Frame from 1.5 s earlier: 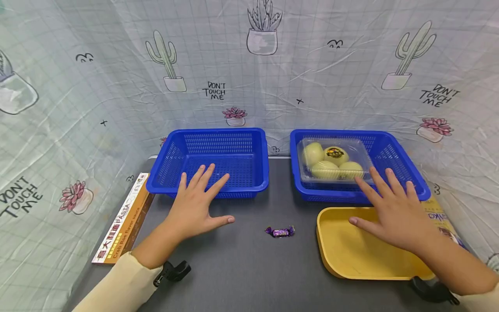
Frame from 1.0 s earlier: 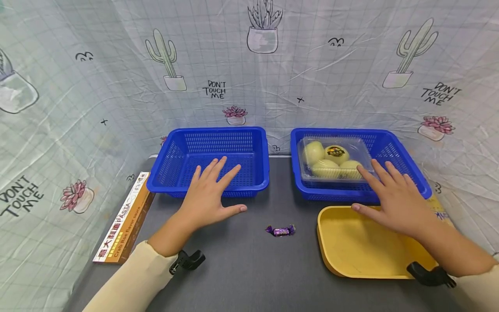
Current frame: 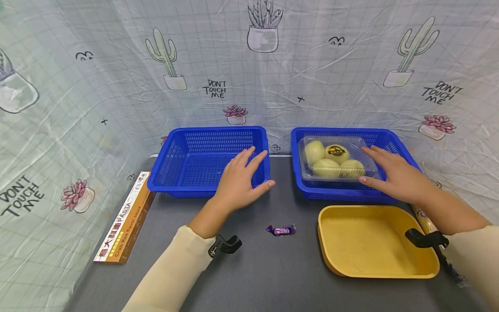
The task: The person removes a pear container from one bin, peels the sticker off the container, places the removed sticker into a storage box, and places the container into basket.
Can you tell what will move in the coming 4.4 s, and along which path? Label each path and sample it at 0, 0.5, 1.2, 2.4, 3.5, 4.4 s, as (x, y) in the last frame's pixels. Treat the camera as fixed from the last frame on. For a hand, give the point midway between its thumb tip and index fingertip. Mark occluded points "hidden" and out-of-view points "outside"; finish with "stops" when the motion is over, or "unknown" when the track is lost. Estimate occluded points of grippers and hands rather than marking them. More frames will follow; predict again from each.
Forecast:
left hand: (269, 166) (284, 165) (309, 175) (304, 173) (304, 172) unknown
right hand: (360, 164) (365, 155) (372, 145) (365, 144) (359, 144) (359, 142)

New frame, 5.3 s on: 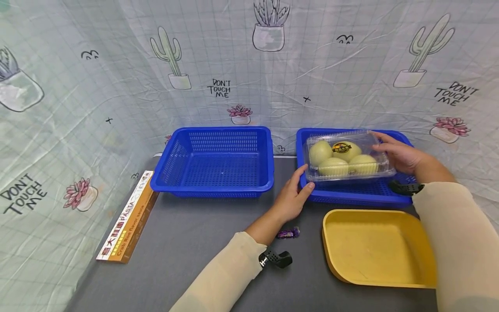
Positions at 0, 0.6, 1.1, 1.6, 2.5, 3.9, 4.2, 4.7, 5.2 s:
clear plastic container of pears: (347, 157) (349, 154) (358, 152) (359, 159) (336, 172) (263, 210) (249, 219) (230, 232) (219, 239)
round black and yellow sticker: (342, 147) (345, 143) (354, 140) (355, 145) (334, 159) (263, 196) (248, 205) (231, 219) (220, 227)
left hand: (309, 173) (308, 172) (310, 161) (305, 148) (290, 143) (216, 175) (199, 185) (182, 196) (173, 209)
right hand: (369, 138) (373, 133) (388, 131) (389, 136) (372, 152) (303, 185) (287, 192) (269, 206) (257, 215)

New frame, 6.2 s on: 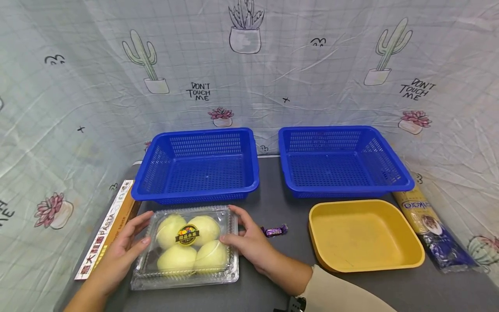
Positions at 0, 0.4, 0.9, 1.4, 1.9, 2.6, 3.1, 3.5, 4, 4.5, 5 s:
round black and yellow sticker: (187, 235) (186, 236) (185, 237) (185, 237) (185, 237) (185, 237) (183, 239) (182, 240) (179, 246) (181, 275) (217, 282)
left hand: (148, 226) (153, 226) (162, 234) stops
right hand: (223, 221) (221, 222) (221, 224) (204, 233) (187, 239) (184, 233) (187, 232) (188, 237) (186, 248) (187, 264) (222, 269)

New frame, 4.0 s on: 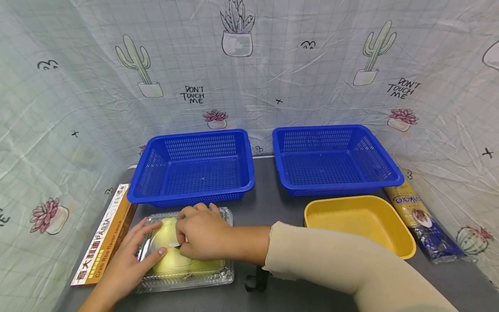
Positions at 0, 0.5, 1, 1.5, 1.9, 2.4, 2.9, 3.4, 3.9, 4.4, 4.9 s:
round black and yellow sticker: (176, 246) (179, 274) (214, 279) (259, 273) (294, 251) (316, 240) (330, 235) stops
left hand: (162, 237) (162, 237) (162, 237) (162, 237) (161, 237) (162, 238) (162, 238) (162, 237) (161, 237) (160, 236) (153, 229)
right hand: (183, 248) (184, 263) (219, 267) (264, 260) (298, 241) (321, 231) (333, 227) (334, 229) (331, 230) (330, 230) (322, 219)

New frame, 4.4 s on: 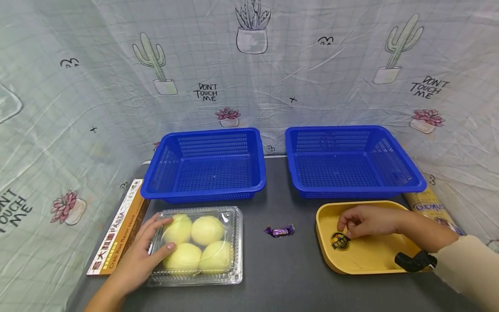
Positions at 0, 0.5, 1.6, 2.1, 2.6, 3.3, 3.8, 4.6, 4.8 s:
left hand: (171, 233) (164, 225) (142, 186) (150, 185) stops
right hand: (343, 235) (335, 223) (266, 221) (244, 219) (231, 222) (226, 220) (223, 219) (224, 224) (225, 225)

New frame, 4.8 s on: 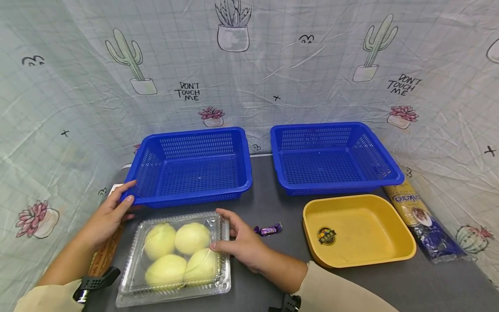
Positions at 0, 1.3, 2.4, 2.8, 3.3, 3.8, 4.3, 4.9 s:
clear plastic container of pears: (176, 257) (188, 204) (199, 155) (194, 158) (189, 161) (184, 160) (180, 163) (179, 163)
right hand: (211, 228) (231, 174) (229, 134) (219, 135) (211, 138) (208, 139) (205, 148) (206, 149)

